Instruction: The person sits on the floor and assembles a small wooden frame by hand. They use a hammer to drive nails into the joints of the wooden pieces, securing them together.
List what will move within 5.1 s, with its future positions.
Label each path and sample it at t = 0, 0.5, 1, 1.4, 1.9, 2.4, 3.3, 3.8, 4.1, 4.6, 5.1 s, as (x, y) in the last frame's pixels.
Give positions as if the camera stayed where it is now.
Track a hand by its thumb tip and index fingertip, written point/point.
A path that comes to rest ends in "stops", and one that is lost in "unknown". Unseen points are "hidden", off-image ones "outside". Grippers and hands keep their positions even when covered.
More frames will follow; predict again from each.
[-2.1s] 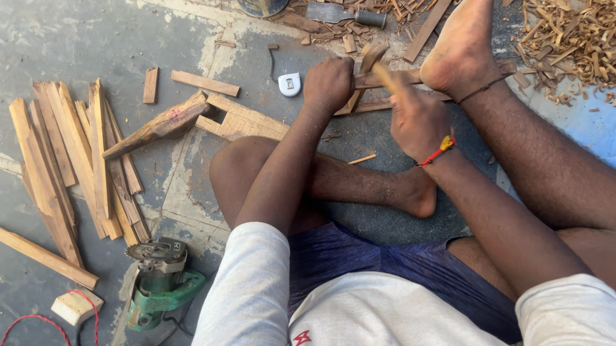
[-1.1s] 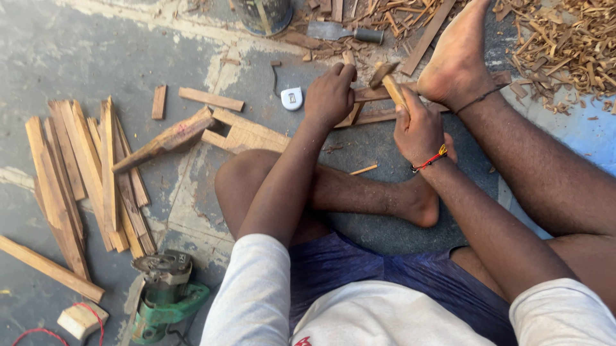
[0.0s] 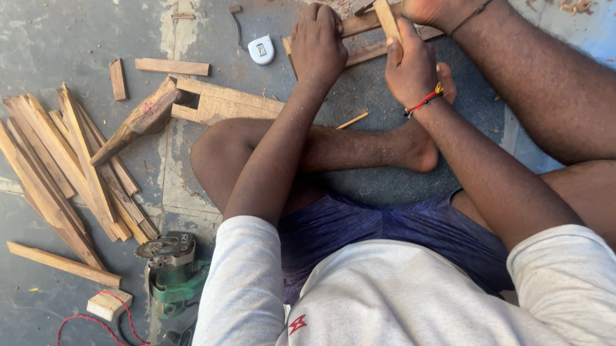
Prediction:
wooden-handled hammer: (387, 21) (392, 30) (392, 17) (353, 42) (370, 8) outside (372, 29) (374, 23) (372, 24) (363, 37) (382, 72)
left hand: (332, 28)/(332, 25) (336, 28)/(337, 24) (309, 25)/(307, 4) (304, 22)/(306, 29) (304, 21)/(304, 26) (300, 26)/(302, 28) (341, 50)/(343, 33) (362, 95)/(369, 95) (368, 99)/(361, 101) (359, 122)/(364, 117) outside
right hand: (390, 40)/(394, 21) (389, 40)/(395, 16) (397, 33)/(403, 6) (367, 60)/(365, 22) (383, 32)/outside (383, 24)/outside (378, 52)/(385, 19) (383, 46)/(386, 16) (382, 48)/(387, 19) (373, 60)/(377, 32) (383, 93)/(373, 96)

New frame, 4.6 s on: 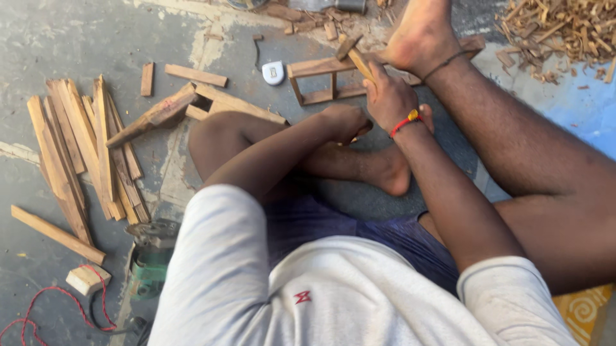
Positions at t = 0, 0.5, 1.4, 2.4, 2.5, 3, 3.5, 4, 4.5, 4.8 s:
wooden-handled hammer: (360, 62) (372, 93) (358, 84) (354, 111) (350, 109) (354, 93) stops
small wooden frame: (346, 77) (359, 67) stops
small metal nail: hidden (318, 25) (325, 39) stops
left hand: (351, 138)/(356, 134) (316, 26)/(320, 18) (321, 38)/(323, 35) (320, 39)/(323, 35) (320, 38)/(323, 34) (319, 38)/(321, 35) stops
right hand: (366, 82)/(371, 60) (371, 110)/(363, 112) (358, 95)/(349, 95) (367, 121)/(365, 107) (365, 113)/(361, 104) (372, 97)/(363, 86) stops

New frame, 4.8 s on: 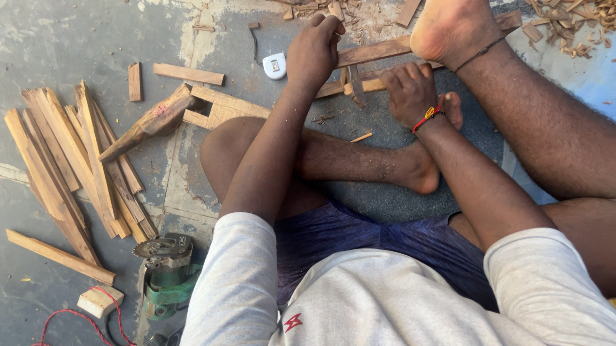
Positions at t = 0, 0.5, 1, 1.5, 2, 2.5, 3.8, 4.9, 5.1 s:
wooden-handled hammer: (372, 86) (391, 83) (405, 56) (403, 47) (390, 44) (377, 49) (389, 31) (382, 38) (382, 32)
small wooden frame: (385, 59) (394, 55) (386, 55) (380, 58) (374, 62) stops
left hand: (333, 34)/(337, 33) (343, 39)/(344, 37) (351, 45)/(351, 45) (350, 45)/(350, 44) (355, 45)/(343, 21) (351, 51)/(342, 18) (331, 45)/(334, 8) stops
right hand: (394, 87)/(385, 77) (399, 85)/(403, 78) (403, 77)/(399, 67) (401, 67)/(404, 56) (393, 66)/(398, 48) (386, 74)/(393, 45) (397, 55)/(405, 27) (394, 60)/(394, 37) (399, 57)/(395, 30)

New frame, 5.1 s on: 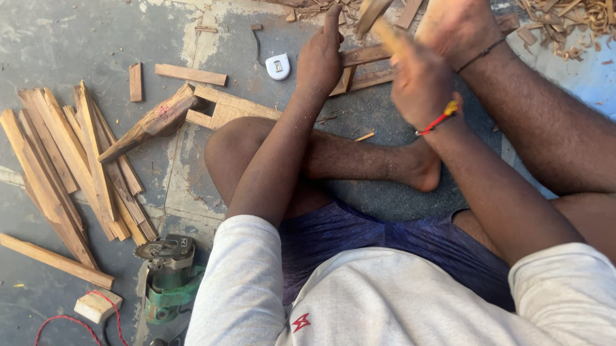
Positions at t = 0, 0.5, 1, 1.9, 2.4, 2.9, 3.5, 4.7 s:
wooden-handled hammer: (387, 34) (418, 34) (459, 12) outside (378, 60) (408, 71) outside (379, 133)
small wooden frame: (375, 66) (383, 67) (384, 66) (376, 60) (370, 67) (377, 80) (385, 61) (386, 63)
left hand: (332, 49)/(336, 8) (328, 44)/(328, 3) (321, 39)/outside (304, 21)/(295, 1) (316, 37)/(319, 17) (320, 47)/(318, 10) (317, 45)/(322, 16) (355, 65)/(355, 50)
right hand: (403, 59)/(401, 32) (418, 55)/(425, 22) (434, 68)/(439, 53) outside (380, 70)/(388, 59) (399, 75)/(404, 68) (448, 43)/(454, 25) (371, 122)/(384, 119)

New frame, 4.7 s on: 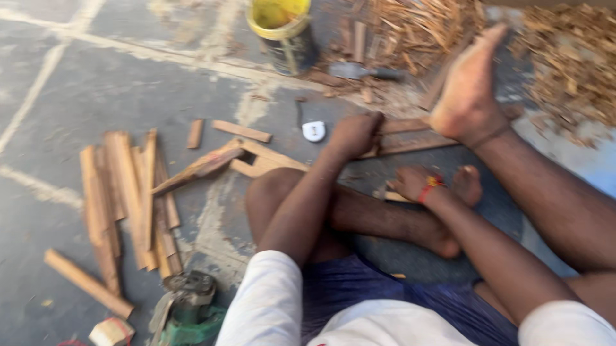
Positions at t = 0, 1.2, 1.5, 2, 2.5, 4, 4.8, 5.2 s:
wooden-handled hammer: (397, 195) (400, 197) (400, 197) (400, 201) (404, 160) (397, 170) (384, 169) (385, 169)
small wooden frame: (404, 135) (419, 132) (418, 131) (417, 135) stops
right hand: (390, 184)/(402, 183) (376, 145)/(372, 140) (377, 145)/(372, 137) (407, 212)/(413, 197) (398, 165)/(397, 169) (408, 177)/(403, 167) (402, 177)/(390, 164) (398, 176)/(390, 163)

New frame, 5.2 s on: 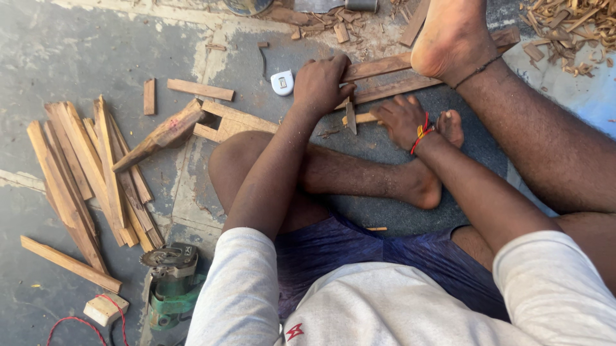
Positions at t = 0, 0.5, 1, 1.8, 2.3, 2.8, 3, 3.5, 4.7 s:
wooden-handled hammer: (365, 118) (344, 111) (340, 113) (341, 114) (394, 100) (378, 103) (381, 97) (381, 88) (380, 99)
right hand: (380, 124)/(370, 111) (343, 126)/(353, 117) (341, 130)/(349, 121) (340, 127)/(348, 118) (396, 112)/(386, 116) (380, 112)/(373, 118) (383, 105)/(373, 110) (384, 100)/(373, 104) (383, 106)/(373, 112)

